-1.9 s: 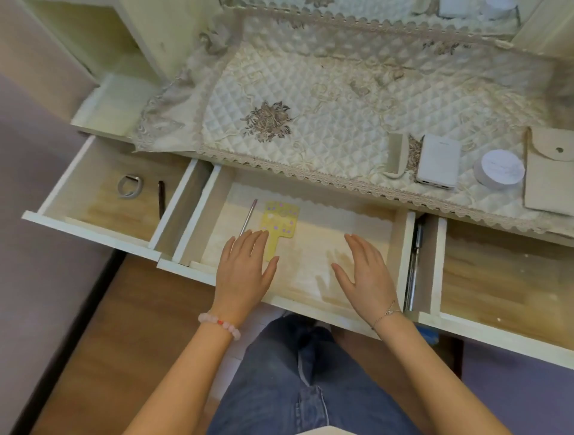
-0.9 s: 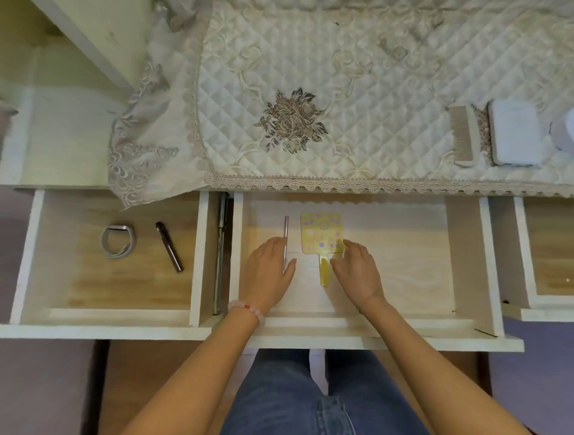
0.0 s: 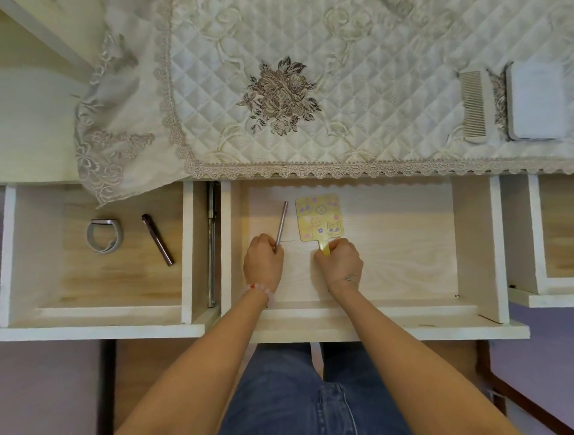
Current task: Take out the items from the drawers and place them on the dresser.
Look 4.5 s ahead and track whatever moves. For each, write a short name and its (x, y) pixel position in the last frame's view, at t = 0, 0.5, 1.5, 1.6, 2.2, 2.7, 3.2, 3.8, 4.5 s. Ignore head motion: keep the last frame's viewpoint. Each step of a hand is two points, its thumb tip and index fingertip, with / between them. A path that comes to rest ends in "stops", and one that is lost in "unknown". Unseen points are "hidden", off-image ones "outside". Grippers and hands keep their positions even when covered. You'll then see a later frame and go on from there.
thin silver makeup pencil: (282, 228) (283, 232) (337, 127) (343, 114) (358, 96) (357, 109) stops
yellow hand mirror: (320, 226) (327, 229) (428, 114) (433, 98) (416, 82) stops
left hand: (276, 245)/(274, 243) (279, 254)/(281, 253) (333, 139)/(336, 132) (340, 124)/(340, 117) (356, 113)/(351, 107) (362, 118)/(350, 111) (334, 196)/(319, 169) (286, 268)/(257, 231) (123, 303)/(92, 272)
right hand: (319, 249)/(329, 248) (325, 256)/(331, 253) (418, 151)/(425, 149) (423, 130)/(431, 128) (409, 111)/(416, 112) (415, 121)/(426, 106) (400, 183)/(415, 146) (341, 246)/(348, 198) (184, 280)/(185, 231)

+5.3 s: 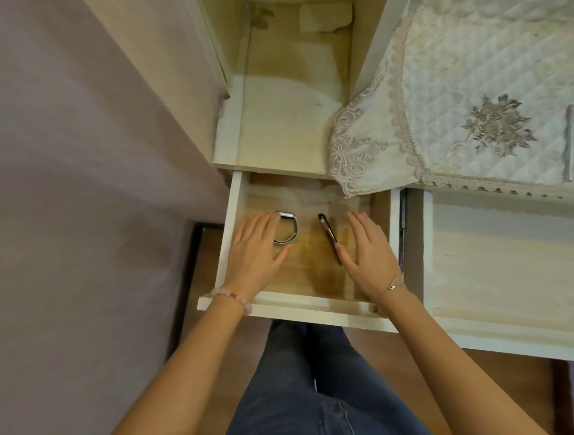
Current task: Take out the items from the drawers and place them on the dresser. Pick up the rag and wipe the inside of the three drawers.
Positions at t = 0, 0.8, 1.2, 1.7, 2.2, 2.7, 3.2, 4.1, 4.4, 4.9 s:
gray fitness band: (283, 228) (282, 229) (283, 229) (286, 233) (331, 215) (435, 135) (452, 109) (474, 111) stops
dark brown cosmetic tube: (330, 237) (331, 233) (329, 233) (337, 235) (399, 227) (509, 156) (512, 122) (518, 126) stops
left hand: (290, 242)/(276, 213) (276, 232)/(269, 235) (276, 238)/(274, 235) (274, 241)/(272, 233) (318, 221)/(313, 216) (419, 145)/(416, 139) (443, 116)/(432, 112) (489, 119)/(472, 88) (499, 143)/(483, 103) (481, 181)/(472, 129)
right hand: (338, 242)/(348, 212) (328, 238)/(336, 236) (327, 239)/(335, 238) (334, 240)/(340, 238) (394, 235)/(403, 235) (505, 155)/(514, 158) (509, 124)/(514, 126) (573, 127)/outside outside outside

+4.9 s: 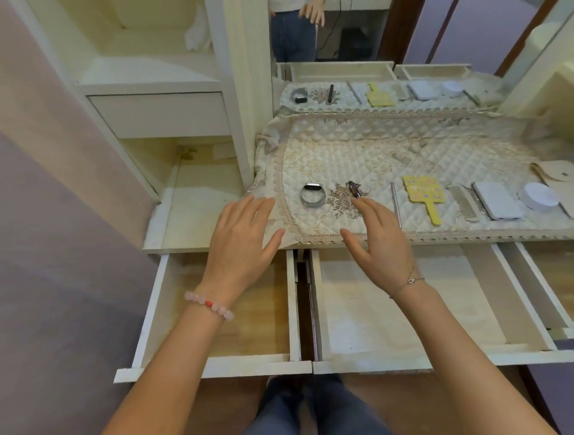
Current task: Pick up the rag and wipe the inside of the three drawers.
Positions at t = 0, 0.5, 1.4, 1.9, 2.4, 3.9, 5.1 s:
left hand: (279, 229)/(269, 201) (193, 282)/(158, 256) unknown
right hand: (343, 229)/(353, 200) (277, 239)/(273, 201) unknown

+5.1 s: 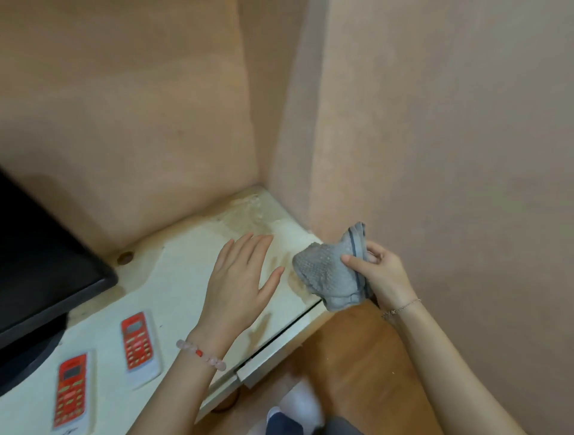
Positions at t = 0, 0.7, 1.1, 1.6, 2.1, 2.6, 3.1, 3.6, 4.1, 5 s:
gray rag: (335, 270) outside hidden hidden hidden hidden hidden hidden hidden hidden
left hand: (278, 266)/(268, 241) outside unknown
right hand: (340, 257)/(345, 245) outside unknown

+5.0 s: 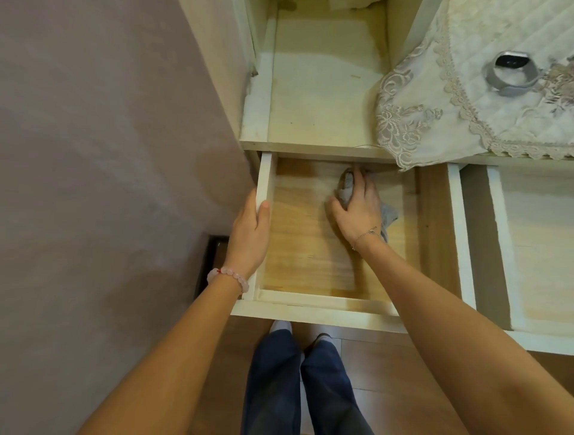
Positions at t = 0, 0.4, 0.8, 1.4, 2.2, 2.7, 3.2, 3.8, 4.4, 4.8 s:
gray rag: (361, 203) (326, 189) (311, 186) (391, 184) (379, 200) (289, 202) (400, 220) (295, 242) (373, 247) (372, 267)
right hand: (335, 192)/(360, 166) (298, 184)/(303, 160) (283, 187)/(287, 165) (387, 192)/(397, 177) (374, 200)/(377, 177) (292, 214)/(282, 189) (404, 225)/(408, 195) (295, 252)/(289, 219) (384, 254)/(368, 231) (384, 287)/(371, 262)

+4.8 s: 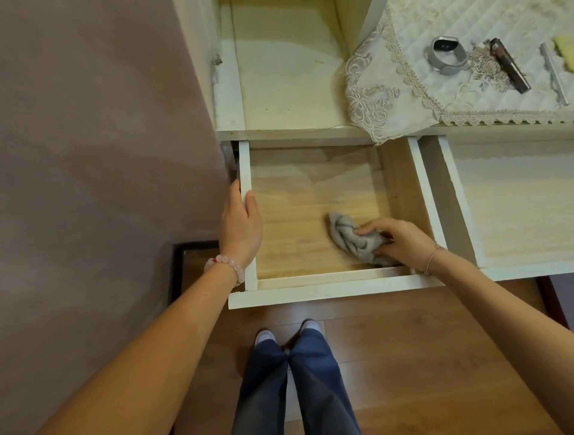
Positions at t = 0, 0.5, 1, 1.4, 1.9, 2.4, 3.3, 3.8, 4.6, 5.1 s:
gray rag: (358, 239) (281, 259) (282, 261) (328, 241) (456, 214) (559, 201) (492, 180) (451, 176) (454, 180) (455, 174)
wide cream wooden drawer: (520, 202) (520, 202) (520, 202) (520, 202) (520, 202) (520, 202) (520, 202) outside outside outside
left hand: (247, 189)/(243, 176) (248, 189)/(245, 173) (248, 189)/(242, 175) (249, 189)/(241, 177) (301, 201)/(287, 171) (484, 192)/(465, 172) (444, 175)/(417, 170) (451, 187)/(429, 179) (452, 185)/(438, 181) (453, 165)/(427, 157)
right hand: (371, 255)/(356, 235) (296, 265)/(271, 250) (297, 266)/(279, 257) (341, 243)/(327, 223) (468, 211)/(474, 185) (570, 195)/(568, 175) (486, 193)/(483, 168) (435, 185)/(431, 159) (446, 187)/(436, 171) (466, 189)/(457, 170)

